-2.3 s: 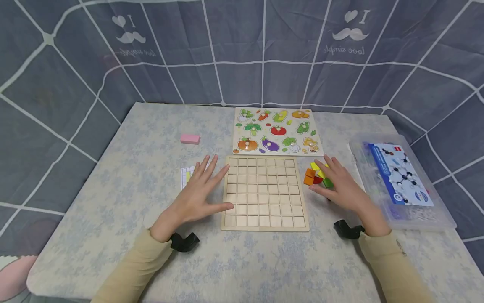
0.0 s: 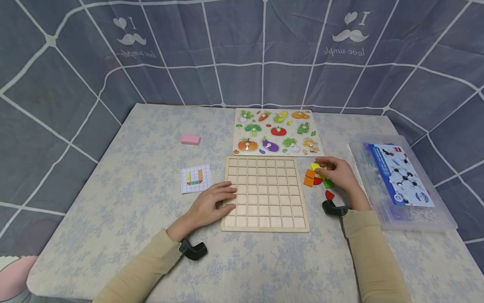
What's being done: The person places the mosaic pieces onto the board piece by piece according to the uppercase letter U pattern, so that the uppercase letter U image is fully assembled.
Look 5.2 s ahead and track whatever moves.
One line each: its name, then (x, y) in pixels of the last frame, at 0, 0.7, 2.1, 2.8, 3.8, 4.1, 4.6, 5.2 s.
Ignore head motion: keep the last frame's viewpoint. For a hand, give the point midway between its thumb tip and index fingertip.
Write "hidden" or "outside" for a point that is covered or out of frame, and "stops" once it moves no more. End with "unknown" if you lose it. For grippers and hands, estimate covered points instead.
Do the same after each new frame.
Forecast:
yellow square tile: (315, 167) (315, 167) (293, 158) (252, 156) (243, 168) stops
right hand: (314, 165) (313, 166) (291, 157) (251, 155) (239, 168) (239, 168) (241, 165) (270, 150)

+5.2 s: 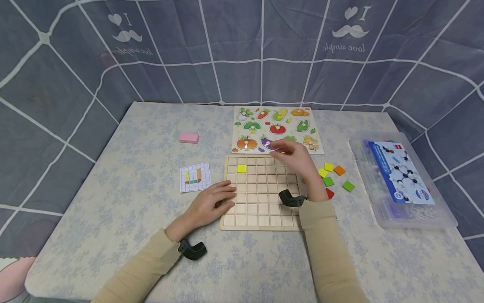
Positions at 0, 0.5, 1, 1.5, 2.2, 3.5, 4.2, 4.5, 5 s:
right hand: (269, 149) (306, 143) (323, 149) (323, 154) (324, 161) (327, 166) (326, 168) (326, 168) (326, 164)

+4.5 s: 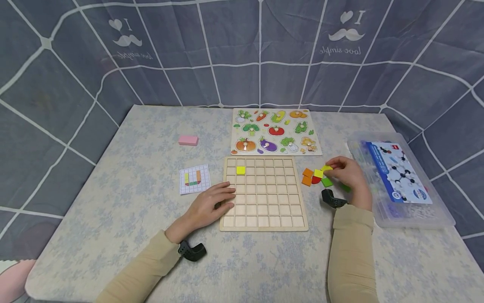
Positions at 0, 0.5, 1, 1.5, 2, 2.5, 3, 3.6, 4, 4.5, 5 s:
yellow square tile: (327, 168) (326, 165) (298, 158) (263, 166) (245, 177) (240, 179) stops
right hand: (324, 169) (324, 164) (297, 159) (262, 163) (243, 172) (238, 174) (239, 175) (243, 171) (251, 166) (275, 153) (295, 150)

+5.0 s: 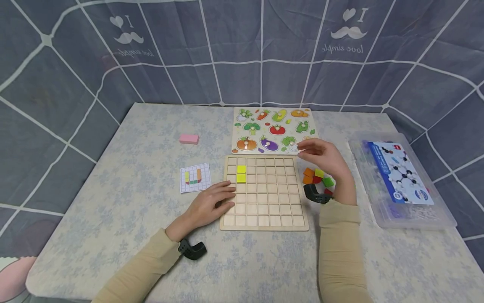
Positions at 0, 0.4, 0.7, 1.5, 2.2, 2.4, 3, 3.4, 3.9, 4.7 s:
right hand: (296, 150) (305, 151) (307, 153) (316, 161) (317, 164) (317, 166) (316, 169) (317, 170) (317, 171) (312, 166)

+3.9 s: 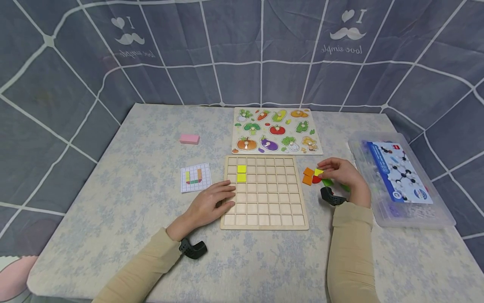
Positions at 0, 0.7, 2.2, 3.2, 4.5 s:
yellow square tile: (318, 172) (314, 165) (246, 181) (241, 187) (241, 186)
right hand: (317, 171) (312, 166) (243, 179) (238, 185) (253, 171)

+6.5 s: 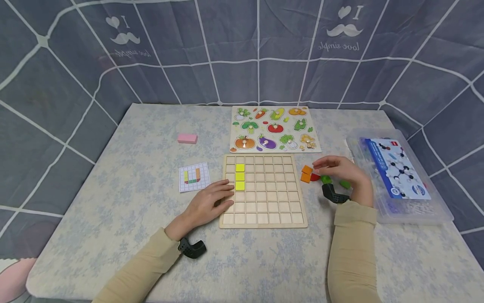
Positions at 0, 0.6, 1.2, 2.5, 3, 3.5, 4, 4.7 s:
red quarter-circle tile: (315, 178) (315, 178) (313, 177) (315, 178) (305, 167) (271, 175) (248, 187) (240, 196)
right hand: (312, 169) (311, 172) (311, 174) (311, 176) (302, 168) (270, 173) (247, 185) (239, 192)

